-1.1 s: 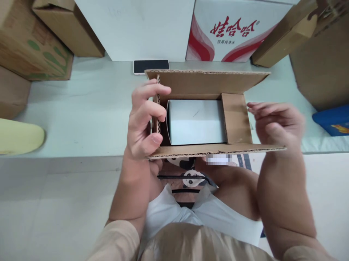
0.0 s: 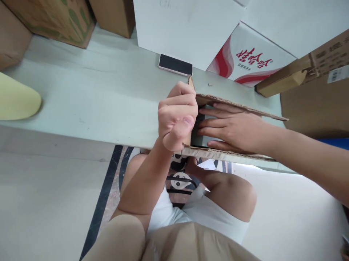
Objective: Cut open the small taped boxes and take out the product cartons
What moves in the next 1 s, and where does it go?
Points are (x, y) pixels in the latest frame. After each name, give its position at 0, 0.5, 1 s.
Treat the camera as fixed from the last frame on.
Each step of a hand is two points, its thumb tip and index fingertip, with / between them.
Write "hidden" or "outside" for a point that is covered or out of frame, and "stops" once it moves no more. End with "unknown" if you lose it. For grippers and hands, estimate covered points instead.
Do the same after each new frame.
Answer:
small brown cardboard box: (226, 127) (229, 118) (236, 119)
light blue product carton: (213, 130) (221, 117) (241, 123)
left hand: (193, 114)/(187, 132) (180, 109)/(183, 129) (195, 111)/(188, 132)
right hand: (208, 144)/(195, 136) (247, 137)/(234, 127) (262, 127)/(264, 121)

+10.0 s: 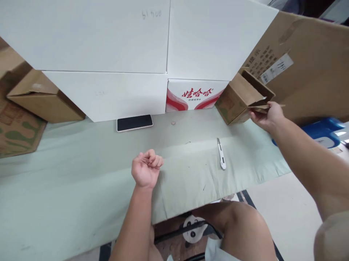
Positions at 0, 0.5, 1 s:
small brown cardboard box: (244, 98) (234, 89) (234, 89)
left hand: (144, 151)/(148, 165) (132, 155)/(139, 170) (85, 175)/(104, 186)
right hand: (265, 105)/(259, 106) (221, 98)/(213, 107) (66, 129)/(61, 119)

